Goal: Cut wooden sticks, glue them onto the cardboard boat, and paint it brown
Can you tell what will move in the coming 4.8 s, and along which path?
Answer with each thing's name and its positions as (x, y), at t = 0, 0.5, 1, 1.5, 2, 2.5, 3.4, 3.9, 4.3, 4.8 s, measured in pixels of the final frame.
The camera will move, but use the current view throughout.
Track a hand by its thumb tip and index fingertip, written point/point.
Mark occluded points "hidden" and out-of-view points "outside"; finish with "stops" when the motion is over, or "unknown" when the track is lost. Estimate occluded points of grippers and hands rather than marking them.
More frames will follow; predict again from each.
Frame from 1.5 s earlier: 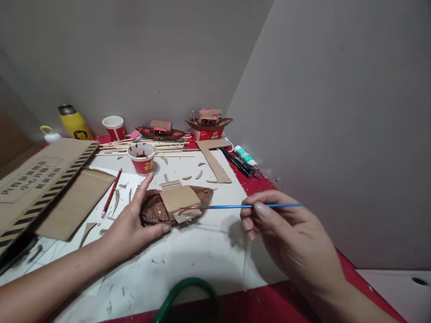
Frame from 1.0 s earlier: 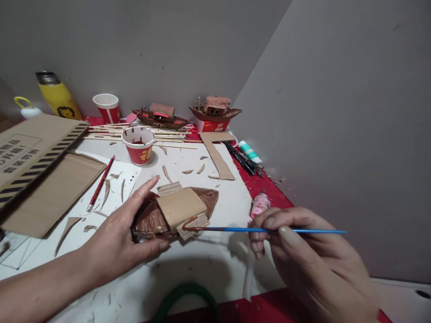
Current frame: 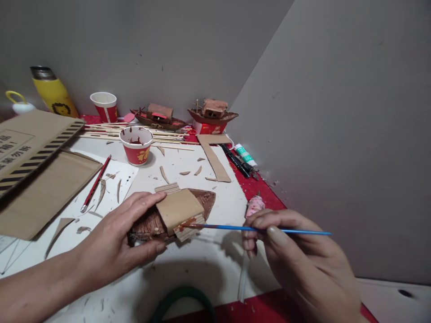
blue paintbrush: (257, 229) (282, 224) (285, 228) (283, 226) (283, 229) (286, 232) (300, 231) (262, 237) (279, 230) (276, 235)
right hand: (265, 228)/(256, 228) (285, 218)/(282, 221) (288, 224)/(281, 225) (288, 222)/(282, 223) (285, 225)/(280, 228) (289, 226)/(283, 230) (299, 227)/(299, 230) (274, 237)/(264, 234) (282, 228)/(273, 227) (278, 231)/(270, 232)

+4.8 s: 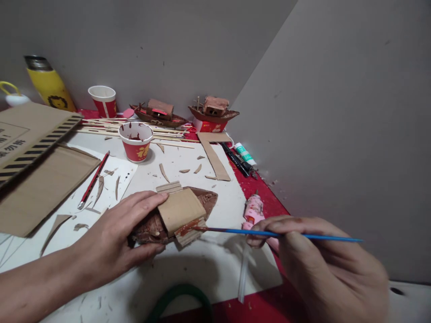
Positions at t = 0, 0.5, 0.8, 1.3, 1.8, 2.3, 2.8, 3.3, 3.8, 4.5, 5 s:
blue paintbrush: (276, 234) (297, 236) (313, 235) (306, 244) (299, 234) (265, 257) (301, 249) (278, 251) (274, 248) (300, 221) (300, 222)
right hand: (278, 230)/(270, 231) (289, 226)/(286, 231) (301, 223)/(294, 231) (296, 230)/(295, 235) (290, 227)/(282, 230) (272, 264)/(262, 256) (285, 232)/(283, 241) (273, 247)/(266, 244) (273, 245)/(263, 247) (302, 215)/(302, 219) (300, 215)/(298, 220)

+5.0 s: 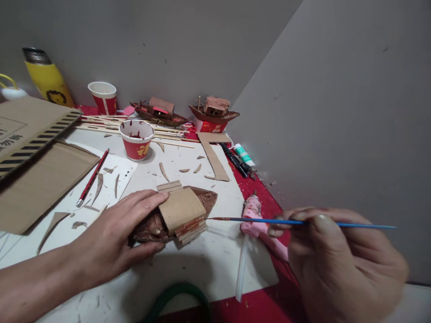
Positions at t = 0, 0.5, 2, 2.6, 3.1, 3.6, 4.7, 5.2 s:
blue paintbrush: (302, 223) hidden (279, 97) (132, 116) hidden hidden (247, 225) (247, 226)
cardboard boat with unpainted roof: (176, 215) (176, 216) (169, 219) (165, 216) (165, 214) (165, 216) (172, 220) (174, 219)
left hand: (157, 236)/(167, 197) (156, 236)/(167, 197) (149, 246)/(160, 190) (149, 246)/(160, 187) (148, 243)/(158, 182) (146, 243)/(156, 182) (152, 241)/(159, 189) (154, 240)/(160, 188)

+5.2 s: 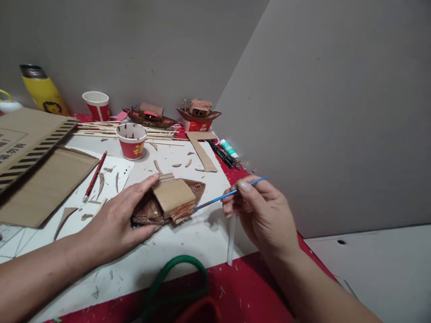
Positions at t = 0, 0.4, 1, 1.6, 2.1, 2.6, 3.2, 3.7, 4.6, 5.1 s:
blue paintbrush: (226, 196) (237, 191) (228, 201) (237, 194) (245, 191) (240, 199) (234, 196) (239, 190) (227, 198) (234, 193)
right hand: (238, 182)/(236, 191) (249, 177)/(248, 185) (242, 188)/(238, 195) (248, 182)/(245, 189) (259, 179)/(260, 183) (254, 188)/(248, 194) (245, 187)/(241, 192) (252, 180)/(250, 183) (240, 188)/(236, 192) (247, 183)/(244, 187)

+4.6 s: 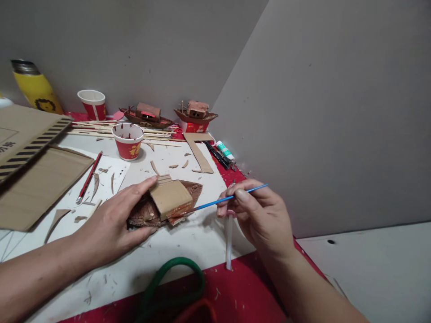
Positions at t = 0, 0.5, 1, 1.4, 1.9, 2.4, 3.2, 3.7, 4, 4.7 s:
blue paintbrush: (222, 200) (229, 195) (242, 188) (244, 188) (231, 193) (225, 195) (234, 191) (239, 186) (228, 195) (223, 194)
left hand: (152, 223)/(157, 179) (150, 224)/(155, 180) (150, 222)/(155, 180) (151, 222)/(154, 179) (151, 217)/(149, 171) stops
right hand: (235, 191)/(232, 195) (242, 186)/(239, 189) (255, 179)/(254, 183) (257, 179)/(255, 181) (248, 184)/(244, 186) (237, 187)/(234, 191) (246, 183)/(244, 186) (256, 178)/(251, 180) (246, 184)/(237, 190) (241, 180)/(236, 187)

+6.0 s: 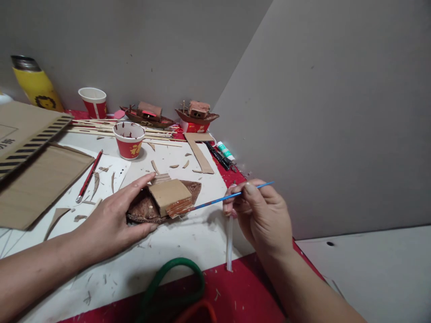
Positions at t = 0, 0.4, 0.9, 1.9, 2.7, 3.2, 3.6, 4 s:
blue paintbrush: (226, 197) (233, 192) (241, 189) (245, 189) (236, 193) (232, 195) (240, 190) (236, 191)
right hand: (243, 184)/(236, 193) (250, 178)/(245, 186) (259, 176)/(255, 184) (261, 179)/(255, 184) (250, 182)/(244, 182) (243, 187)/(236, 186) (251, 181)/(246, 181) (247, 183)/(241, 182)

